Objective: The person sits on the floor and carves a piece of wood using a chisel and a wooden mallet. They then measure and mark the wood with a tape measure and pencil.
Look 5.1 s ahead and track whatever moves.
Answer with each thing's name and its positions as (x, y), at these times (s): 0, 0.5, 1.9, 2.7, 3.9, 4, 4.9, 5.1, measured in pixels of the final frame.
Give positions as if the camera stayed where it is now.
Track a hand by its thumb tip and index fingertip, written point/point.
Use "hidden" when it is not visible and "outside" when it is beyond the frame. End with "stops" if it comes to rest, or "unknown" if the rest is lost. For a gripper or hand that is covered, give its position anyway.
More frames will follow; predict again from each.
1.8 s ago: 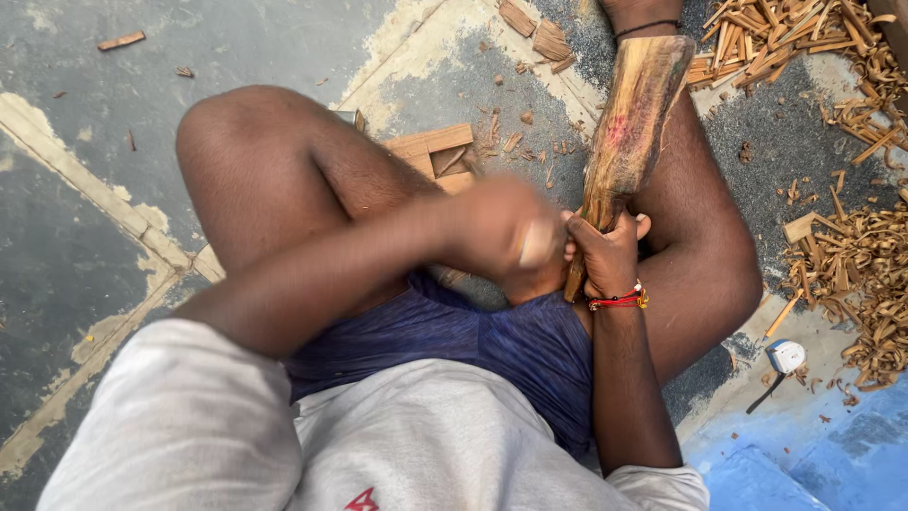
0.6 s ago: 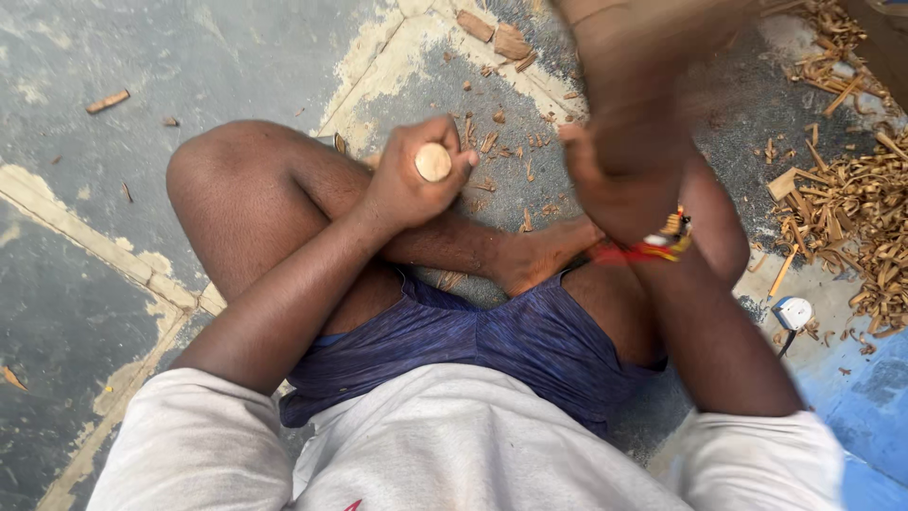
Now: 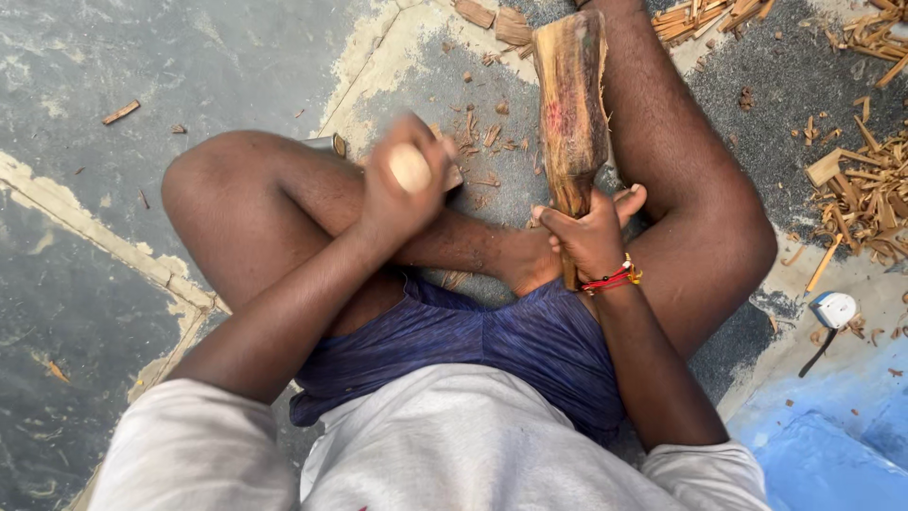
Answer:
wooden mallet: (572, 121) (542, 98) (511, 62) (530, 123) (494, 105) (520, 111) (514, 119) (502, 111)
wooden-handled chisel: (410, 169) (528, 113) (473, 66) (478, 47) (410, 134) (418, 117) (471, 182) (466, 100)
left hand: (456, 148)/(430, 164) (532, 143)/(543, 124) (520, 71)/(475, 71) (513, 74)/(502, 57) (453, 147)/(450, 137) (464, 134)/(430, 140) (482, 196)/(474, 187) (485, 127)/(478, 93)
right hand: (540, 210)/(554, 206) (520, 198)/(530, 195) (515, 184)/(517, 181) (512, 179)/(520, 185) (546, 179)/(574, 161) (515, 201)/(551, 184) (508, 197)/(523, 184) (493, 191)/(505, 172)

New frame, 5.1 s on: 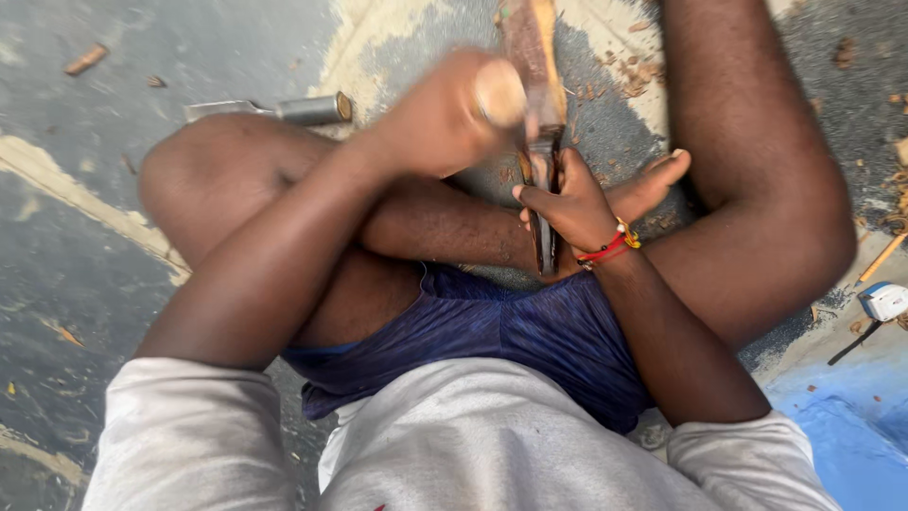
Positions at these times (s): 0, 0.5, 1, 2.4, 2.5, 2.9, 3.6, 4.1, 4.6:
wooden mallet: (541, 99) (565, 136) (561, 135) (541, 182) (538, 165) (537, 119) (541, 118) (542, 116) (531, 126)
wooden-handled chisel: (497, 97) (380, 32) (404, 26) outside outside outside (445, 14) outside outside
left hand: (516, 130)/(511, 89) (464, 50)/(441, 26) (472, 32)/(441, 28) outside (495, 5)/outside outside/(480, 7) outside/(474, 8) (502, 5)/(476, 8) outside
right hand: (519, 189)/(536, 168) (531, 212)/(529, 195) (526, 204)/(526, 197) (518, 180)/(516, 175) (516, 177)/(510, 173) (515, 177)/(525, 167) (519, 178)/(524, 172) (525, 173)/(525, 175) (515, 194)/(515, 195)

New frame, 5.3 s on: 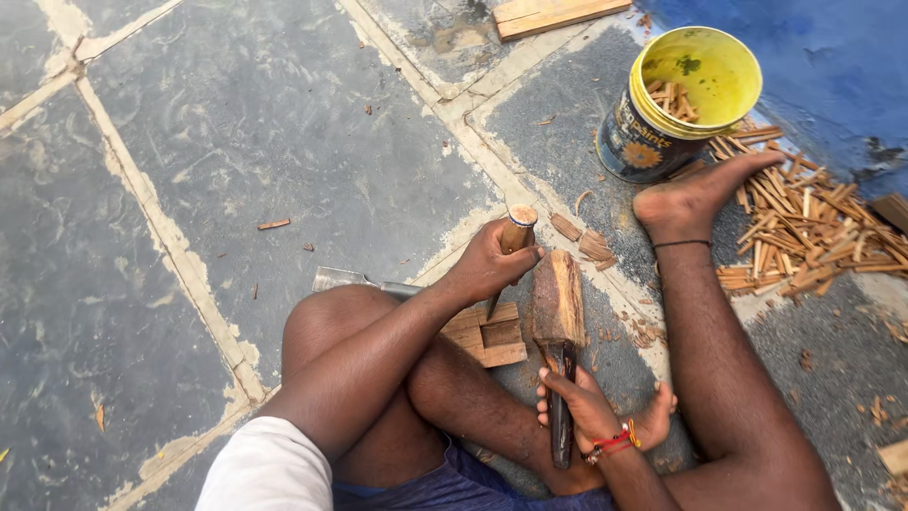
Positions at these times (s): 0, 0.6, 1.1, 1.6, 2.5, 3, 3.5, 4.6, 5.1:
wooden mallet: (559, 319) (555, 307) (559, 294) (642, 283) (595, 316) (585, 323) (580, 316) (572, 302) (576, 305)
wooden-handled chisel: (511, 244) (499, 252) (499, 257) (486, 275) (505, 311) (490, 293) (495, 298) (486, 250) (476, 278)
left hand: (540, 254)/(523, 255) (525, 267)/(501, 266) (519, 281)/(508, 268) (523, 292)/(501, 292) (529, 313)/(506, 307) (525, 296)/(503, 301) (526, 299)/(505, 300) (523, 248)/(506, 255) (516, 273)/(501, 275)
right hand: (544, 371)/(547, 372) (549, 356)/(555, 352) (556, 351)/(569, 335) (585, 364)/(605, 347) (563, 360)/(568, 365) (566, 348)/(565, 360) (561, 343)/(559, 357) (553, 334)/(552, 348) (556, 336)/(554, 350)

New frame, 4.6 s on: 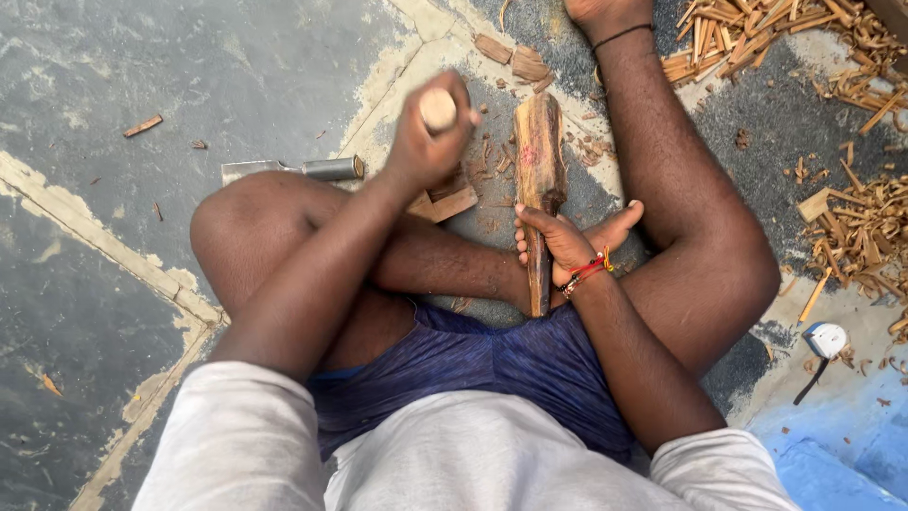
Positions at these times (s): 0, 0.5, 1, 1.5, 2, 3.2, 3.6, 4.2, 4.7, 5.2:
wooden mallet: (539, 170) (545, 173) (546, 186) (539, 176) (541, 167) (568, 110) (579, 105) stops
wooden-handled chisel: (437, 114) (437, 161) (425, 147) (413, 138) (440, 136) (473, 116) (479, 72) (296, 177) (290, 137) (282, 91)
notched wooden block: (440, 200) (440, 200) (440, 200) (440, 200) (440, 200) (440, 200) (440, 200) (440, 200) (439, 233) (490, 271)
left hand: (481, 106)/(462, 118) (477, 137)/(459, 142) (428, 59)/(417, 71) (412, 54)/(408, 58) (475, 137)/(453, 136) (521, 120)/(494, 121) (450, 96)/(468, 56) (395, 162)/(387, 167) (392, 137)/(386, 108) (430, 215)/(432, 168)
right hand: (521, 209)/(520, 224) (524, 210)/(523, 225) (522, 222)/(519, 226) (520, 217)/(518, 225) (523, 211)/(521, 216) (563, 188)/(597, 159) (582, 176)/(608, 146) (536, 177)/(569, 119) (468, 215)/(458, 190) (547, 224)/(558, 197)

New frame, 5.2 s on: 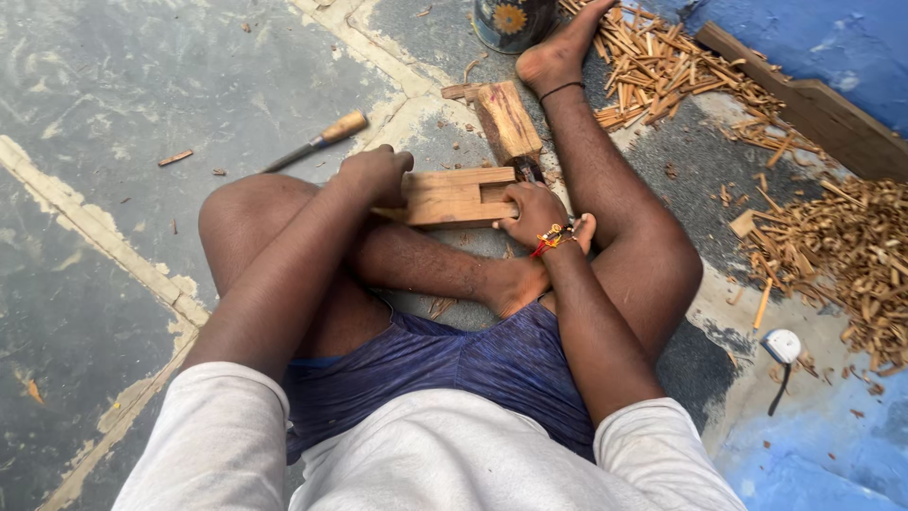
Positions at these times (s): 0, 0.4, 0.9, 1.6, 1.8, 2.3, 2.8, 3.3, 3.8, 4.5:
notched wooden block: (440, 197) (448, 164) (435, 121) (427, 108) (426, 107) (427, 106) (440, 99) (421, 111) (415, 98) (424, 110)
left hand: (402, 204)/(406, 170) (406, 163)/(422, 136) (407, 135)/(404, 109) (417, 173)/(407, 137) (413, 167)/(407, 134) (428, 171)/(402, 136) (441, 178)/(421, 138) (432, 147)/(407, 136) (440, 164)/(426, 130) (413, 165)/(387, 112)
right hand: (497, 221)/(506, 199) (481, 219)/(503, 204) (444, 203)/(460, 195) (469, 196)/(471, 184) (464, 198)/(466, 188) (465, 198)/(469, 184) (470, 180)/(483, 160) (462, 186)/(466, 151) (457, 186)/(462, 161) (443, 217)/(451, 165)

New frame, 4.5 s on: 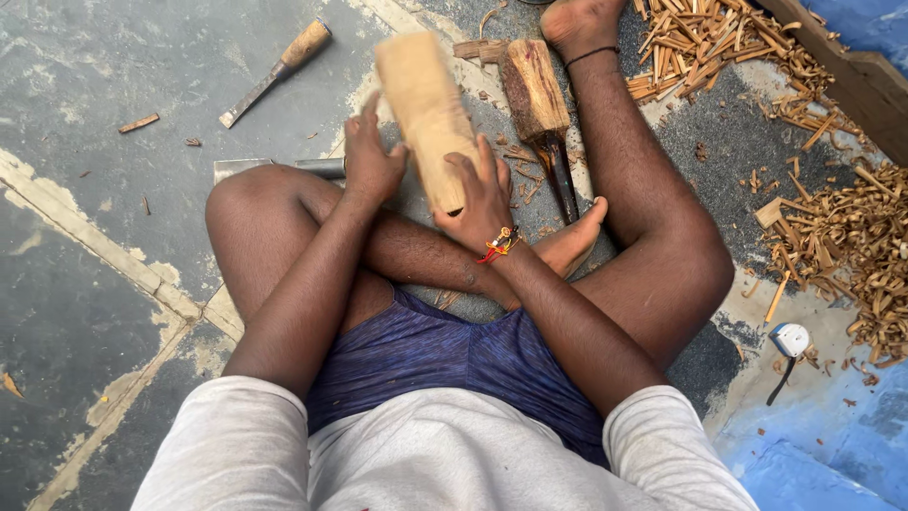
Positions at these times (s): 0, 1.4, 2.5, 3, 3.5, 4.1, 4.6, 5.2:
notched wooden block: (427, 121) (508, 204) stops
blue and white tape measure: (790, 338) (781, 343) outside outside (488, 393) (501, 387) (479, 336) (486, 328)
orange pencil: (777, 295) (777, 295) (777, 295) (777, 295) (777, 295) (777, 295) (777, 295) (766, 327)
left hand: (403, 153)/(370, 91) (502, 248)/(516, 199) (488, 306)/(527, 245) (556, 499)/(637, 414) (510, 403)/(527, 328) (524, 403)/(539, 325) (491, 339)/(494, 293) (499, 330)/(508, 290)
right hand: (440, 214)/(449, 158) (760, 342)/(794, 336) outside (617, 466)/(606, 431) (491, 397)/(468, 374) (556, 374)/(550, 352) (769, 300)/(767, 297) (748, 325)/(754, 322)

